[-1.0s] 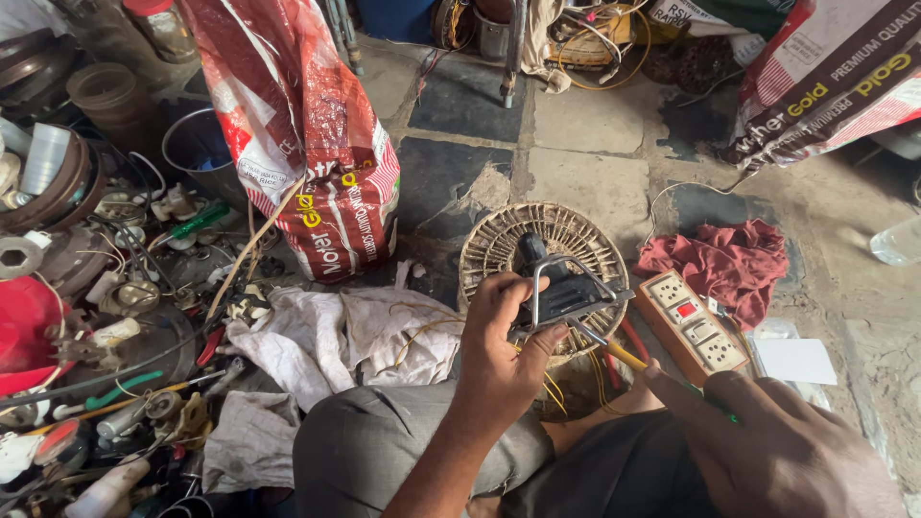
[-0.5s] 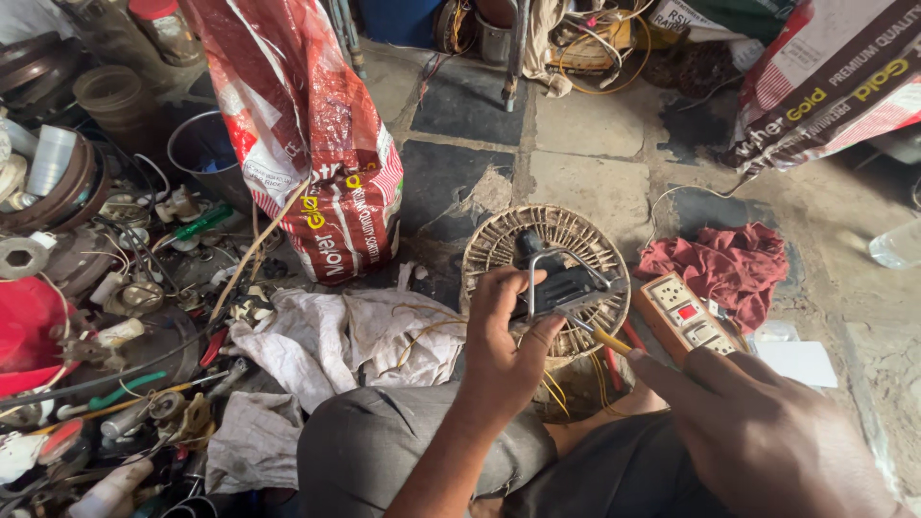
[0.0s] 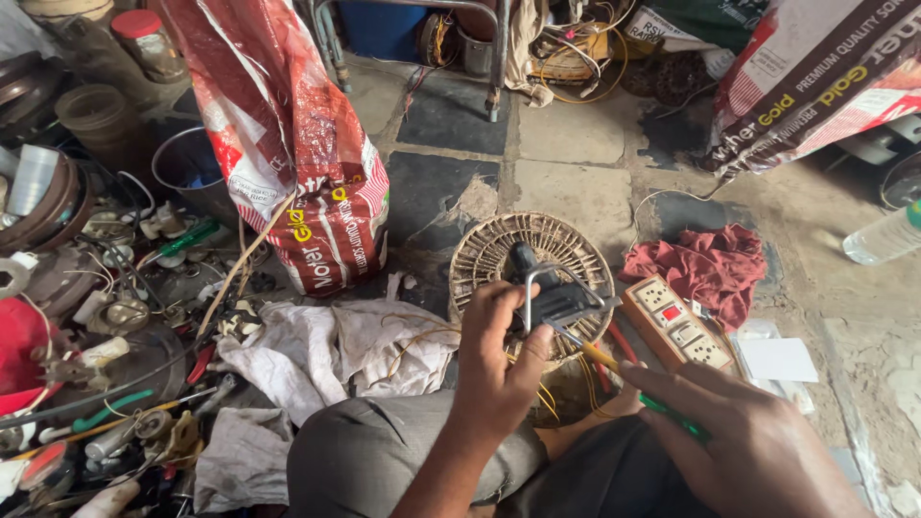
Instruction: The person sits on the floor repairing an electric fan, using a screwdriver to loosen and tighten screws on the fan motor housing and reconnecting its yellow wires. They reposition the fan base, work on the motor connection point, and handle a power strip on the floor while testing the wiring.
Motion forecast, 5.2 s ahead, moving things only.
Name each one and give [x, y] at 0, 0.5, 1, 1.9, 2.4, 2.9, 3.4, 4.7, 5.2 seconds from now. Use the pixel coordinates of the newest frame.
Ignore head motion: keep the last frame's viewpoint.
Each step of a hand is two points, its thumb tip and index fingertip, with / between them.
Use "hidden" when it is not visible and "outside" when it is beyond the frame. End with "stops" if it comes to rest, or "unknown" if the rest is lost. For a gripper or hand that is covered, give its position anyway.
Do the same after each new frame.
black electric iron with metal heel rest: [551, 299] [539, 294] [531, 297] [517, 287] [530, 296] [554, 297] [564, 301] [580, 301] [581, 306]
screwdriver with green handle and yellow shaft: [613, 364] [646, 370] [619, 360] [614, 358] [608, 359] [624, 388] [625, 384] [642, 388] [640, 390]
left hand: [545, 329]/[533, 287] [531, 324]/[519, 286] [527, 324]/[512, 289] [517, 312]/[503, 278] [529, 318]/[511, 285] [561, 330]/[532, 285] [569, 338]/[541, 288] [581, 336]/[558, 287] [586, 341]/[559, 293]
right hand: [657, 427]/[633, 374] [685, 437]/[670, 380] [655, 418]/[636, 369] [644, 417]/[630, 367] [642, 417]/[630, 369] [656, 445]/[642, 389] [664, 445]/[648, 387] [676, 457]/[661, 401] [679, 456]/[664, 400]

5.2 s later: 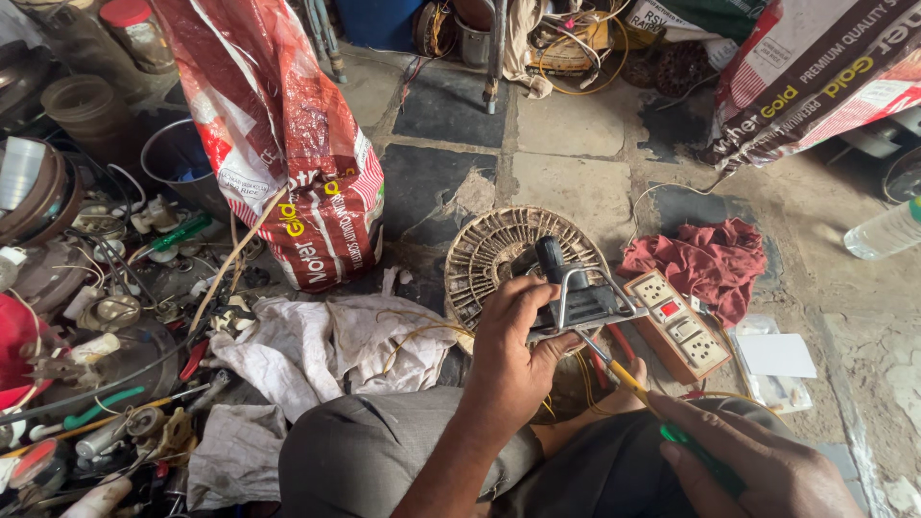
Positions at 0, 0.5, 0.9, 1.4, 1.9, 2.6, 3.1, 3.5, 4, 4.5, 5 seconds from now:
black electric iron with metal heel rest: [576, 302] [563, 298] [560, 302] [548, 298] [543, 304] [538, 391] [533, 275] [523, 266] stops
screwdriver with green handle and yellow shaft: [636, 387] [614, 379] [615, 387] [665, 275] [629, 272] [603, 425] [598, 297] [606, 279] [590, 266] stops
yellow wires: [547, 407] [547, 407] [547, 407] [547, 407] [547, 407] [547, 407] [547, 407] [547, 407] [533, 364] [540, 453] [527, 402]
left hand: [581, 338]/[553, 289] [565, 328]/[540, 284] [557, 336]/[535, 292] [542, 330]/[522, 285] [544, 338]/[521, 290] [583, 477]/[590, 445] [546, 342]/[558, 313] [531, 338]/[542, 315] [446, 326]/[449, 329] [542, 453]/[552, 449] [500, 438]/[512, 411]
right hand: [674, 454]/[659, 397] [642, 445]/[626, 388] [646, 444]/[633, 391] [615, 323]/[652, 286] [572, 318]/[591, 293] [594, 431]/[569, 417] [568, 296]/[566, 290] [582, 298]/[598, 292] [583, 297]/[593, 265] [593, 440]/[561, 421] [611, 417]/[610, 381]

